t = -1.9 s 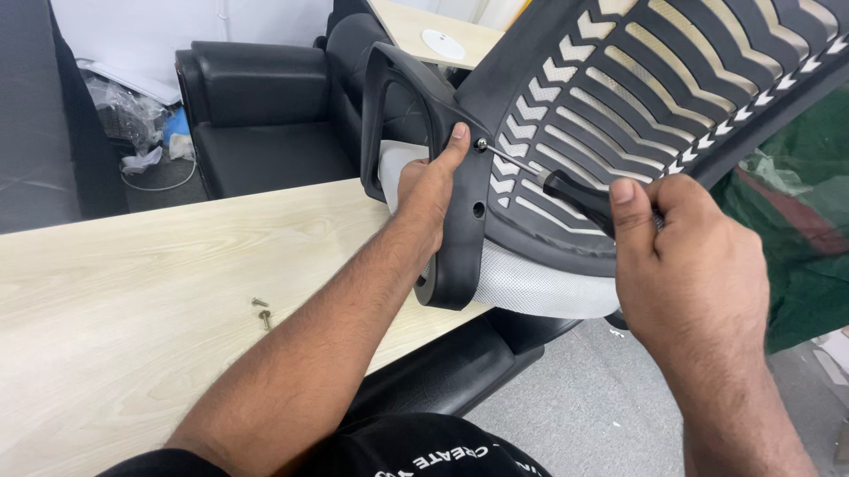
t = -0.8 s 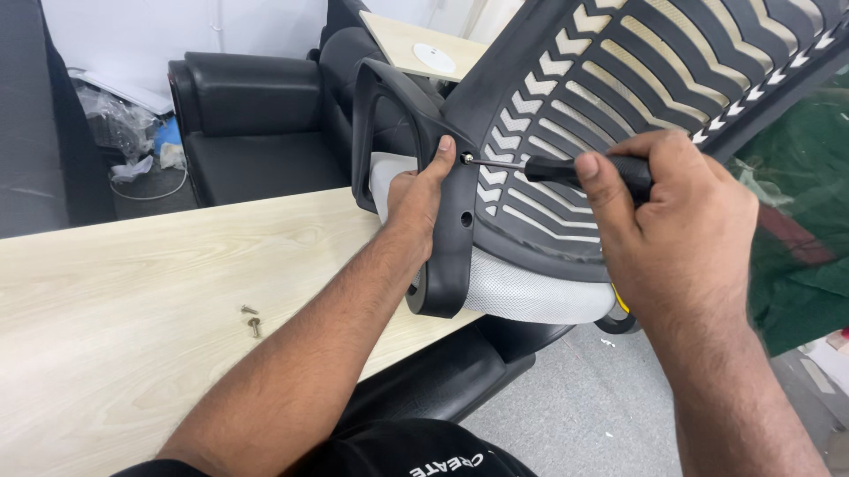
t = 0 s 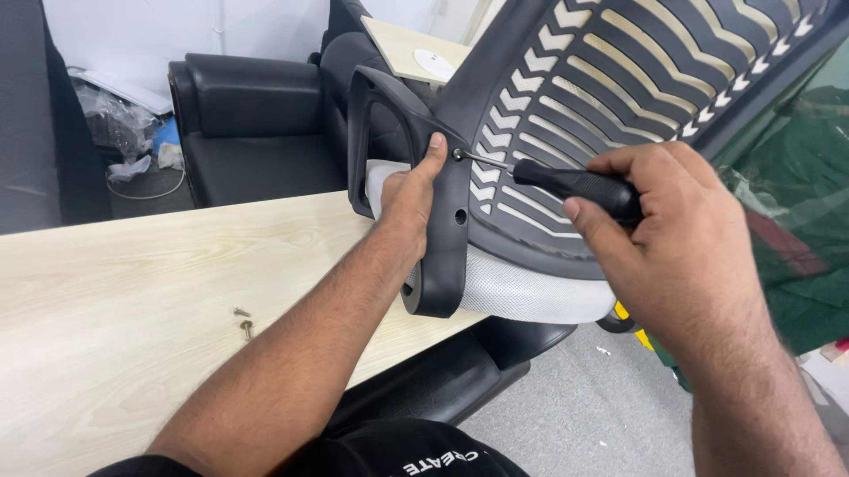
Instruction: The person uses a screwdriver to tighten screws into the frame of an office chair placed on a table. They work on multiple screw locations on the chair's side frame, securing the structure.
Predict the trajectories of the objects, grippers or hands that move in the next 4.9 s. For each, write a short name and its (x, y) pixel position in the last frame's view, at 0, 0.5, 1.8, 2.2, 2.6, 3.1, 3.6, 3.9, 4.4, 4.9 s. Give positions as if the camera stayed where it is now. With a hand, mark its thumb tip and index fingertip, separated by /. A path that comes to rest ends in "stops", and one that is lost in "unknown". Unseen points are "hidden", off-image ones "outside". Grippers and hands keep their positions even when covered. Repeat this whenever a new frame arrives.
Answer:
black-handled screwdriver: (547, 178) (545, 166) (532, 166) (544, 164) (525, 189) (529, 170) (526, 184) (523, 188) (521, 192) (523, 201)
office chair with slatted black back: (577, 143) (569, 137) (571, 130) (580, 132) (570, 142) (562, 131) (573, 134) (573, 136) (570, 141) (572, 146)
silver screw: (458, 154) (451, 152) (449, 152) (465, 163) (452, 160) (447, 158) (454, 164) (452, 165) (449, 168) (452, 173)
left hand: (442, 136)/(450, 178) (436, 135)/(448, 176) (438, 133)/(448, 177) (454, 147)/(442, 185) (443, 140)/(435, 180) (436, 142)/(436, 180) (444, 144)/(446, 187) (443, 146)/(444, 185) (440, 149)/(431, 186) (444, 153)/(433, 188)
right hand: (575, 199)/(602, 171) (580, 190)/(600, 153) (556, 182)/(582, 166) (570, 192)/(578, 153) (554, 237)/(541, 189) (558, 192)/(579, 173) (563, 221)/(546, 188) (554, 227)/(546, 196) (548, 233)/(543, 204) (553, 243)/(540, 211)

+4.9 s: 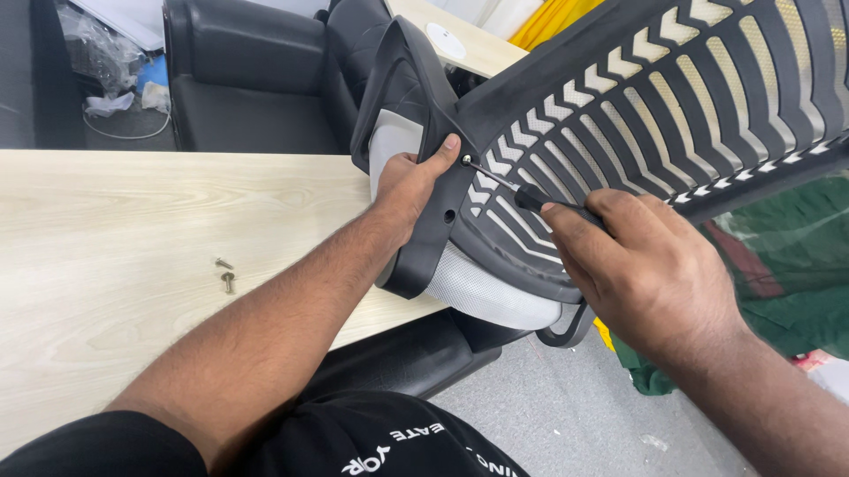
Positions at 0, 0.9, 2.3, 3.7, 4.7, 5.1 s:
black-handled screwdriver: (533, 199) (492, 240) (452, 254) (447, 285) (462, 275) (461, 279)
office chair with slatted black back: (584, 152) (579, 171) (550, 191) (559, 200) (560, 195) (563, 195)
silver screw: (467, 159) (447, 180) (421, 197) (425, 198) stops
left hand: (456, 138)/(437, 171) (432, 158)/(418, 187) (400, 177)/(395, 191) (407, 180)/(400, 197) stops
right hand: (556, 246)/(550, 211) (512, 290)/(511, 280) (449, 278)/(459, 273) (447, 303)/(446, 300) (467, 300)/(471, 300) (469, 294)/(462, 299)

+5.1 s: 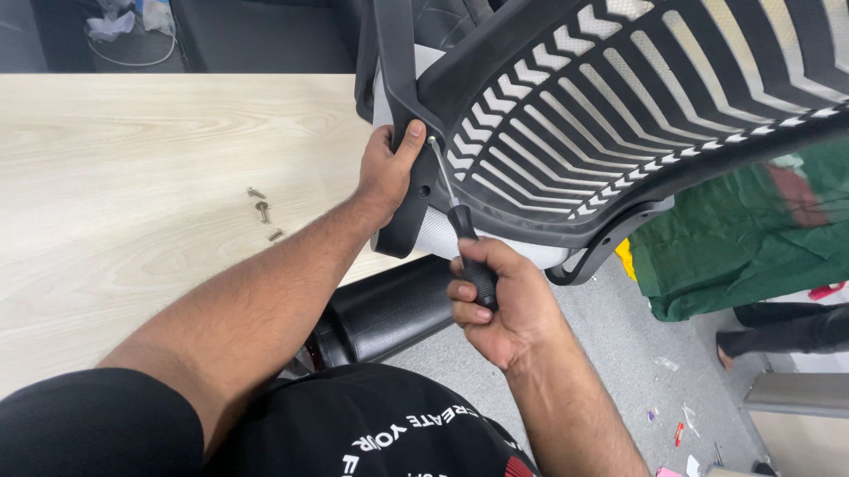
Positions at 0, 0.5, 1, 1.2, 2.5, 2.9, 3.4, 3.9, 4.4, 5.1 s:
right hand: (470, 240)/(463, 244) (479, 232)/(454, 237) (469, 250)/(483, 233) (481, 234)/(470, 240) (472, 234)/(460, 240) (475, 247)/(484, 239) (483, 227)/(478, 230) (459, 237)/(457, 229) (471, 255)/(480, 249) (481, 248)/(486, 237)

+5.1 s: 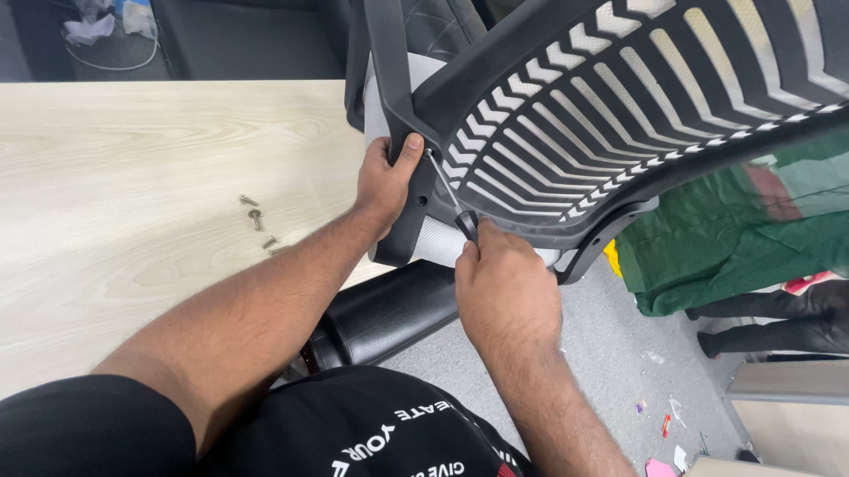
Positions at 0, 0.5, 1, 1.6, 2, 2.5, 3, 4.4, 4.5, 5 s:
black-handled screwdriver: (468, 225) (453, 238) (451, 245) (458, 246) (458, 247) (465, 244) (460, 243) (448, 249) stops
office chair with slatted black back: (573, 138) (569, 145) (569, 157) (580, 165) stops
silver screw: (428, 151) (425, 159) (426, 164) (435, 166) (439, 165) (443, 165) (443, 164) (442, 163) (442, 162) (448, 166)
left hand: (418, 135)/(407, 150) (413, 141)/(403, 150) (410, 148)/(388, 133) (437, 163)/(449, 70) (411, 167)/(428, 90) (418, 168)/(434, 92) (420, 168)/(436, 95) (422, 168)/(438, 98) stops
right hand: (479, 254)/(484, 243) (469, 244)/(447, 250) (464, 256)/(449, 255) (469, 255)/(459, 257) (468, 257)/(459, 258) (457, 264)/(464, 247) (457, 260)/(459, 249) (444, 270)/(445, 252) (446, 270)/(447, 254) (454, 262)/(433, 253)

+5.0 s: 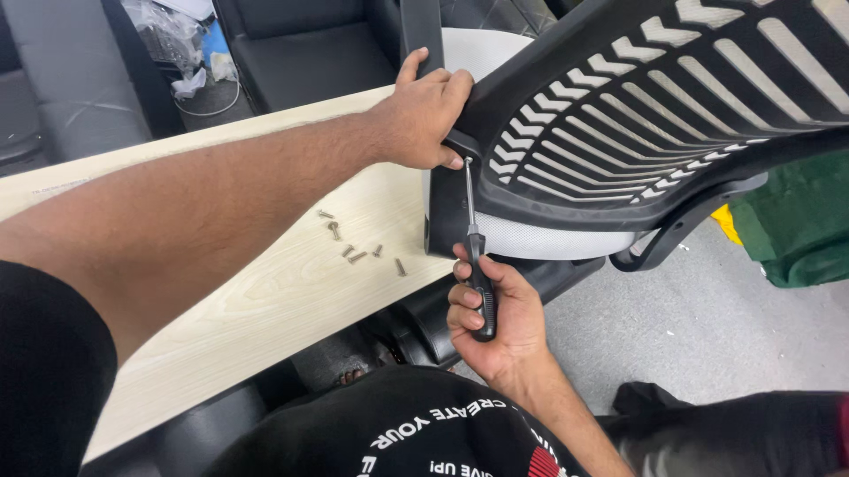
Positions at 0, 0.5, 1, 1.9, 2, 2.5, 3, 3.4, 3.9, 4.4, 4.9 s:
black-handled screwdriver: (476, 249) (490, 247) (488, 238) (485, 238) (480, 237) (476, 238) (477, 233) (480, 237) (475, 231) (473, 236) (466, 236)
silver screw: (468, 160) (463, 161) (463, 153) (461, 153) (458, 151) stops
right hand: (484, 259)/(463, 252) (486, 264)/(487, 262) (483, 258)/(487, 249) (479, 251)/(484, 244) (477, 245)/(474, 242) (475, 254)/(481, 245) (488, 231)/(457, 227) (471, 248)/(470, 238) (477, 244)/(465, 237) (480, 237)/(463, 239) (472, 247)/(465, 244)

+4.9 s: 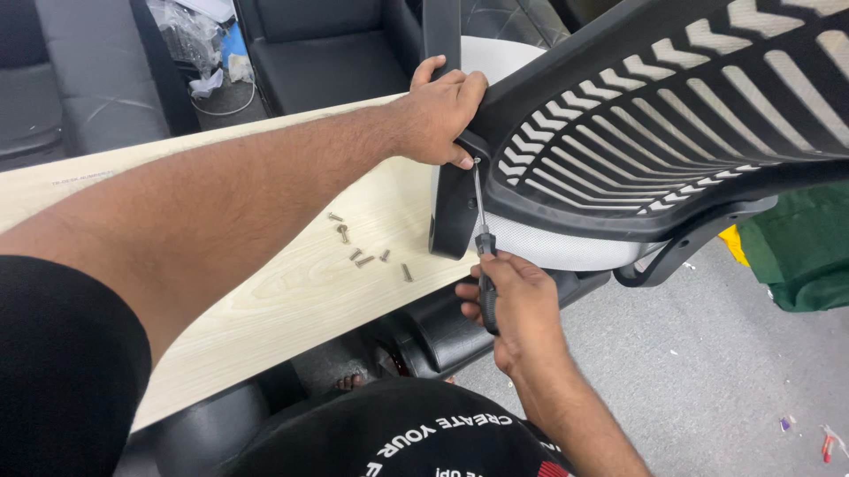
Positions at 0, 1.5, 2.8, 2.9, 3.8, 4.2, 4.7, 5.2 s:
black-handled screwdriver: (486, 248) (491, 243) (490, 255) (494, 257) (490, 257) (498, 259) (489, 259) (500, 262)
left hand: (466, 168)/(476, 100) (503, 119)/(477, 100) (508, 132)/(471, 117) (508, 132)/(471, 115) (513, 136)/(504, 87) (522, 128)/(495, 98) (521, 126)/(490, 95) (526, 128)/(496, 98)
right hand: (492, 260)/(484, 256) (493, 254)/(478, 247) (482, 263)/(476, 260) (482, 262)/(477, 272) (492, 260)/(476, 253) (491, 267)/(496, 293) (482, 273)/(481, 267) (492, 264)/(501, 263)

